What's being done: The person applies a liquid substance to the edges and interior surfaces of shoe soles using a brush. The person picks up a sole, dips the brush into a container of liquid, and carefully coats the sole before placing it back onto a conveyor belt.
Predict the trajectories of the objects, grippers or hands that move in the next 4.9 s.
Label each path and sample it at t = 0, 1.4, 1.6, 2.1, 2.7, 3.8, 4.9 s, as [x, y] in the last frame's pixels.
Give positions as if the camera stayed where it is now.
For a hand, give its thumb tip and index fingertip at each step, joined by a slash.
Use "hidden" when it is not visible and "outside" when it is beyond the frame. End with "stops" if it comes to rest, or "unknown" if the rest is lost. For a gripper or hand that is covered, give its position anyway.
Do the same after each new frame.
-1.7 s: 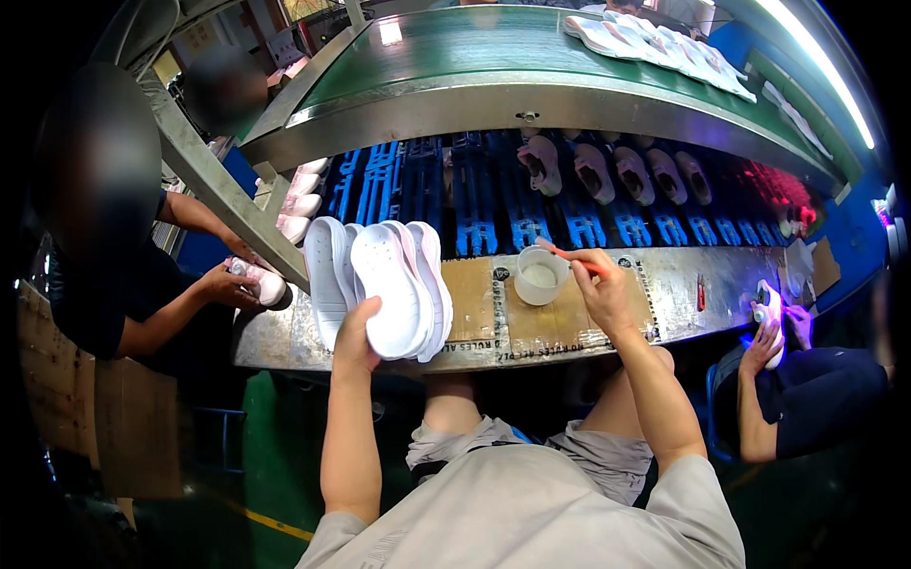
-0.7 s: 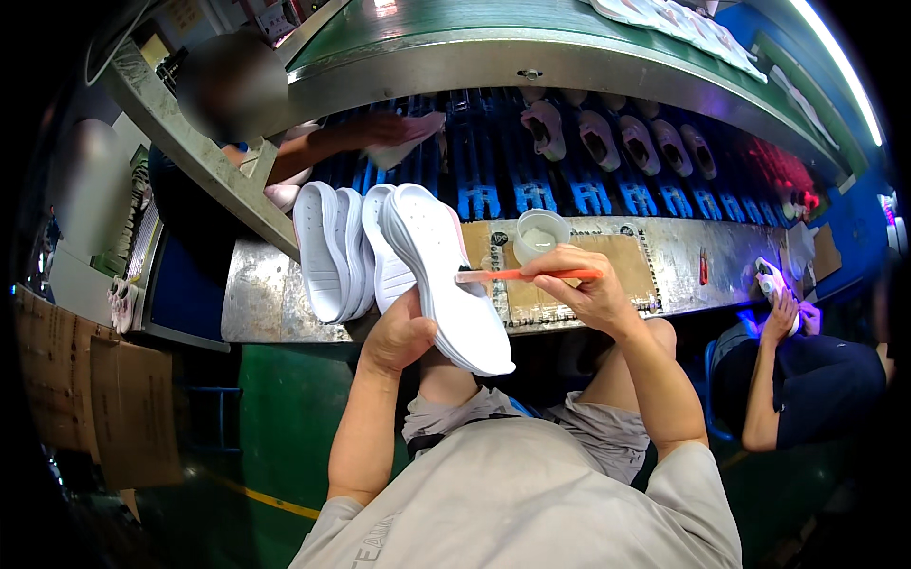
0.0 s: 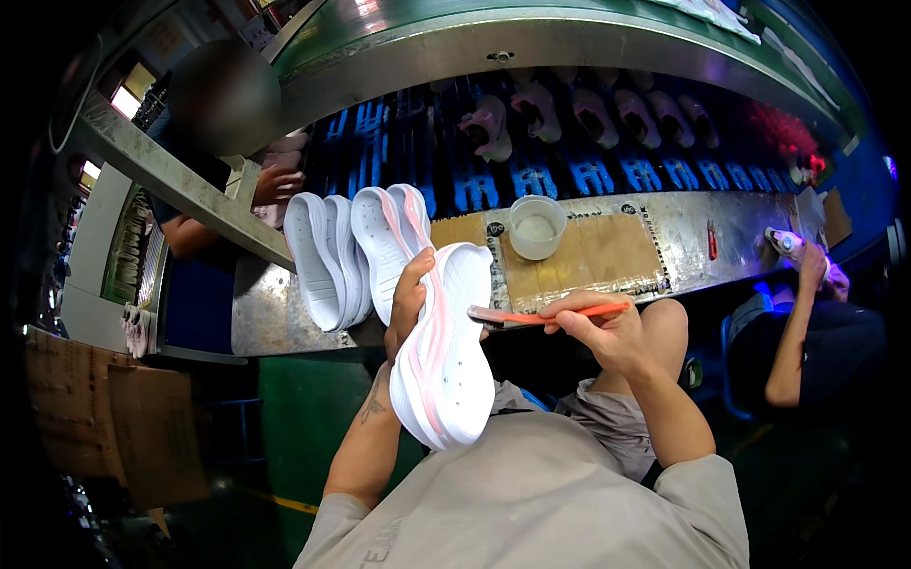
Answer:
orange-handled brush: [549, 317] [540, 286] [546, 277] [618, 261] [628, 271] [567, 219] [587, 219]
white and pink shoe sole: [444, 346] [444, 320] [439, 310] [480, 295] outside outside hidden
white and pink shoe sole: [312, 262] [312, 262] [312, 262] [312, 262] [312, 262] [318, 260] [429, 336]
left hand: [477, 323]/[448, 267] [491, 322]/[458, 261] [486, 320]/[452, 261] [425, 297]/[476, 277] outside/[514, 16] [322, 267]/[309, 269] [363, 330]/[449, 307]
right hand: [558, 318]/[546, 314] [551, 284]/[540, 280] [553, 279]/[541, 277] [633, 263]/[623, 256] [645, 272]/[636, 265] [566, 220]/[566, 218] [591, 222]/[583, 214]

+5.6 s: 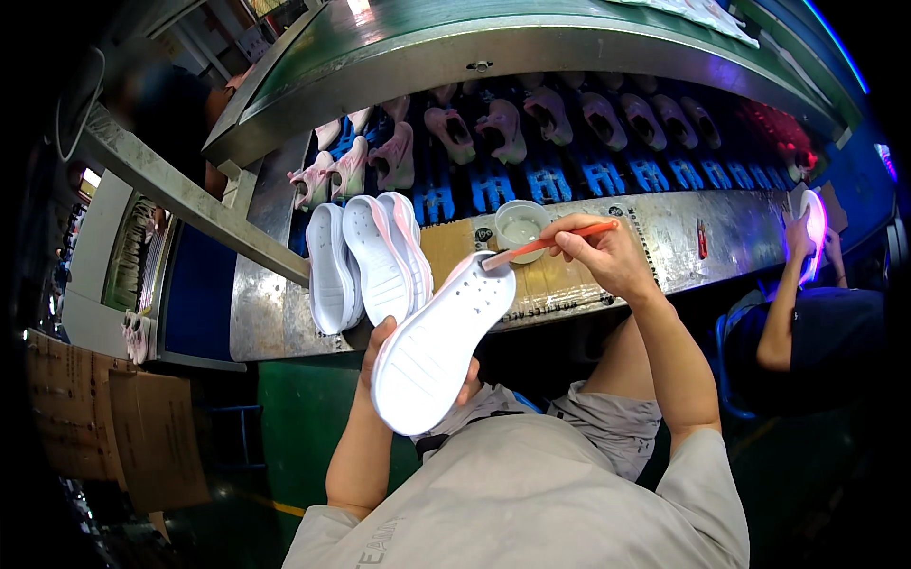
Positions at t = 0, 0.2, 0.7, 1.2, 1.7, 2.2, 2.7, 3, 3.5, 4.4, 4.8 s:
orange-handled brush: [549, 243] [546, 257] [550, 306] [552, 323] [553, 313] [626, 281] [606, 299] [584, 265] [543, 220] [513, 270] [516, 253]
white and pink shoe sole: [440, 343] [444, 320] [410, 245] [399, 344] [406, 309] [416, 74] [389, 6] outside outside hidden hidden
white and pink shoe sole: [327, 269] [327, 269] [327, 269] [327, 269] [327, 269] [327, 269] [327, 269] [326, 267] [294, 275] [414, 352] [412, 354]
left hand: [381, 313]/[476, 331] [393, 321]/[472, 298] [406, 298]/[419, 219] [429, 323]/[431, 263] [464, 329]/[430, 259] [356, 52]/[460, 44] [347, 104]/[362, 100] [335, 262]/[314, 270] [301, 268]/[289, 262] [394, 307]/[456, 328] [391, 316]/[454, 340]
right hand: [559, 239]/[547, 239] [556, 254]/[544, 253] [563, 307]/[551, 303] [559, 319]/[546, 318] [566, 307]/[546, 310] [650, 282]/[633, 279] [626, 296]/[611, 292] [593, 264]/[584, 260] [539, 220]/[540, 218] [522, 268]/[510, 271] [520, 250]/[511, 253]

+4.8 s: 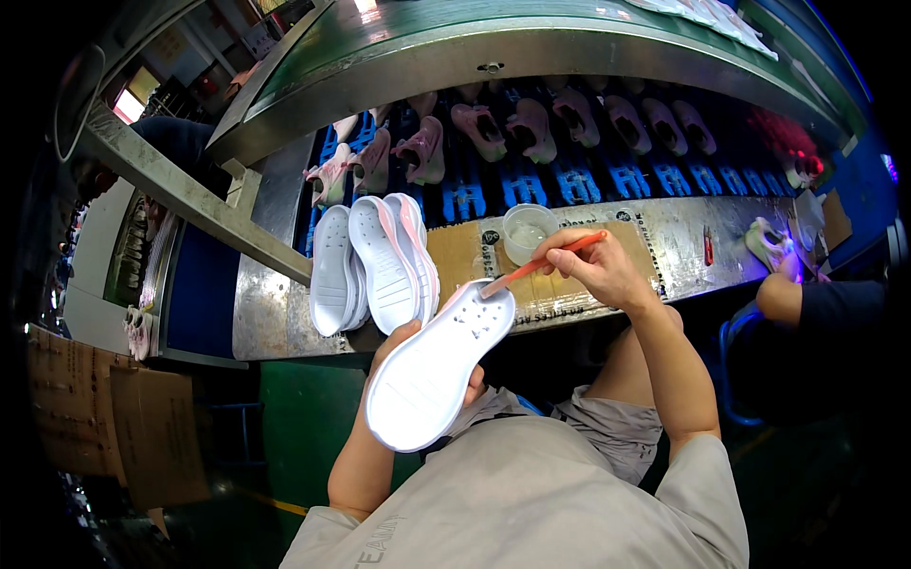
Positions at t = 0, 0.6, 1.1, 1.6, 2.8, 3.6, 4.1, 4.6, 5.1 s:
orange-handled brush: [544, 260] [539, 314] [551, 328] [538, 361] [637, 311] [564, 229] [557, 229] [492, 275] [509, 293]
white and pink shoe sole: [437, 366] [432, 291] [365, 299] [385, 358] outside [351, 4] [351, 4] hidden hidden
white and pink shoe sole: [384, 265] [384, 265] [384, 265] [384, 265] [384, 265] [378, 266] [365, 287] [395, 292] [342, 290]
left hand: [412, 324]/[479, 350] [405, 307]/[431, 254] [421, 367]/[384, 257] [323, 309]/[406, 278] outside [369, 280]/[376, 273] [350, 308]/[398, 267] [392, 337]/[432, 282] [414, 351]/[382, 270]
right hand: [549, 258]/[538, 259] [547, 316]/[538, 309] [557, 330]/[549, 327] [555, 352]/[536, 354] [663, 310]/[646, 306] [569, 225]/[566, 226] [557, 228]/[556, 226] [502, 280]/[493, 273] [518, 294]/[509, 291]

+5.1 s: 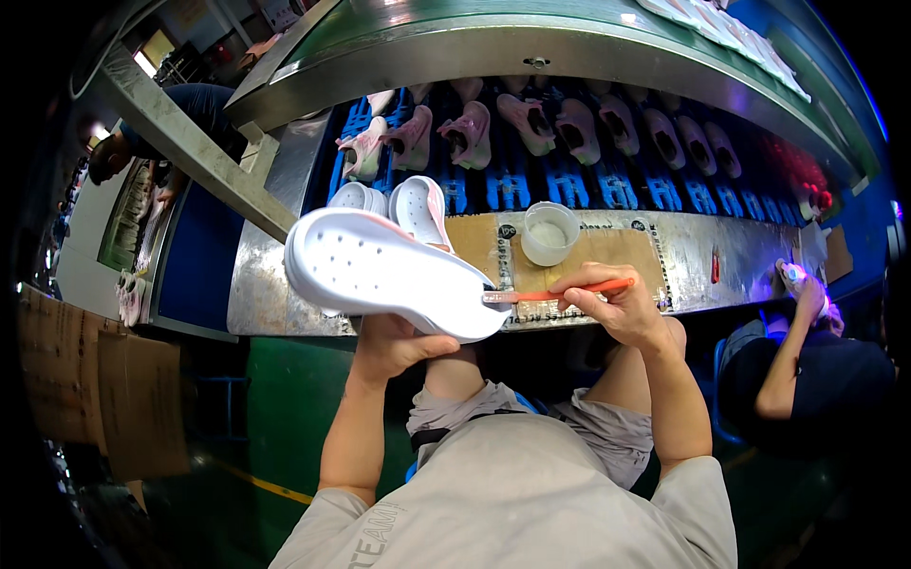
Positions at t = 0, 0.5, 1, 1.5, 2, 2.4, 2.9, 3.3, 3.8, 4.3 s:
orange-handled brush: [558, 293] [555, 339] [543, 408] [566, 349] [645, 308] [627, 323] [574, 238] [571, 228] [581, 238] [535, 284]
white and pink shoe sole: [396, 275] [451, 342] [437, 309] [441, 300] [489, 117] outside outside hidden hidden hidden
white and pink shoe sole: [419, 213] [419, 213] [419, 213] [419, 213] [419, 213] [419, 213] [416, 233] [414, 285] [448, 292] [447, 277]
left hand: [459, 346]/[428, 255] [471, 308]/[424, 276] [458, 271]/[418, 250] [444, 271]/[413, 253] [405, 97]/[519, 102] [452, 54]/[444, 53] [435, 267]/[393, 258] [400, 282]/[410, 278] [415, 302]/[463, 281] [448, 337]/[467, 269]
right hand: [568, 296]/[557, 292] [568, 340]/[554, 334] [549, 403]/[531, 407] [585, 330]/[549, 347] [668, 310]/[648, 308] [646, 323]/[629, 320] [579, 239]/[579, 235] [565, 228]/[568, 224] [585, 238]/[581, 229] [547, 286]/[537, 277]

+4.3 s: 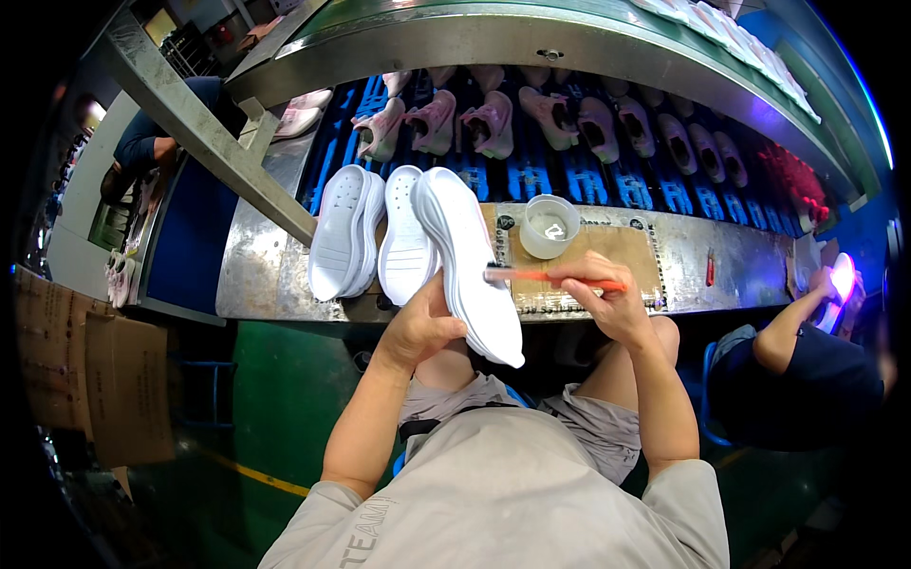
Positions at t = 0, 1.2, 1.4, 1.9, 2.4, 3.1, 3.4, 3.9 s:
orange-handled brush: [555, 279] [556, 358] [560, 384] [574, 323] [634, 297] [605, 293] [584, 230] [585, 210]
white and pink shoe sole: [468, 267] [434, 308] [437, 297] [446, 288] [488, 123] outside outside hidden
white and pink shoe sole: [337, 233] [337, 233] [337, 233] [337, 233] [337, 233] [337, 233] [331, 232] [382, 284]
left hand: [467, 331]/[483, 259] [416, 239]/[441, 221] [443, 263]/[435, 221] [446, 273]/[430, 234] [402, 91]/[517, 99] [366, 157]/[348, 166] [348, 232]/[320, 231] [337, 277]/[395, 246]
right hand: [567, 282]/[556, 272] [568, 361]/[552, 349] [567, 384]/[549, 377] [606, 300]/[564, 315] [656, 300]/[638, 294] [620, 299]/[607, 293] [594, 234]/[586, 234] [581, 214]/[577, 215]

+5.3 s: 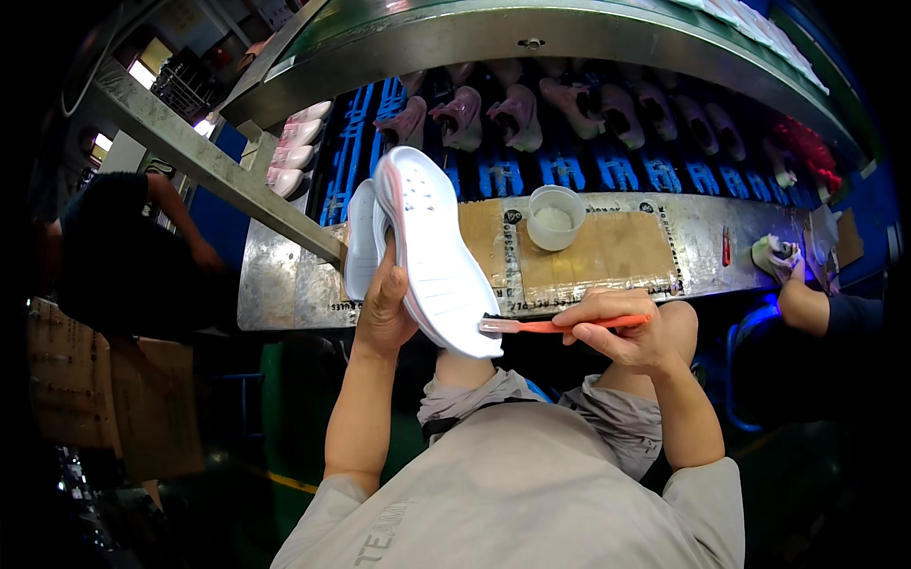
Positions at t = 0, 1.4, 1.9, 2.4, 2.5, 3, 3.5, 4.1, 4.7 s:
orange-handled brush: [564, 326] [658, 272] [640, 300] [599, 219] [582, 211] [591, 205] [540, 259] [558, 287] [546, 337]
white and pink shoe sole: [437, 253] [495, 239] outside outside outside hidden hidden hidden hidden
white and pink shoe sole: [432, 200] [432, 200] [432, 200] [413, 235] [415, 237] [415, 261] [447, 266] [388, 244] [440, 296]
left hand: [396, 276]/[433, 223] [436, 211]/[532, 220] [421, 38]/[460, 46] [412, 246]/[392, 244] [407, 242]/[393, 242] [387, 276]/[436, 257] [451, 321]/[475, 262] [457, 314]/[430, 230] [453, 254]/[419, 212]
right hand: [574, 332]/[562, 321] [683, 277]/[663, 271] [662, 300]/[643, 298] [606, 211]/[597, 210] [585, 207]/[583, 208] [594, 206]/[587, 198] [551, 262]/[539, 254] [565, 292]/[554, 289] [556, 342]/[541, 332]

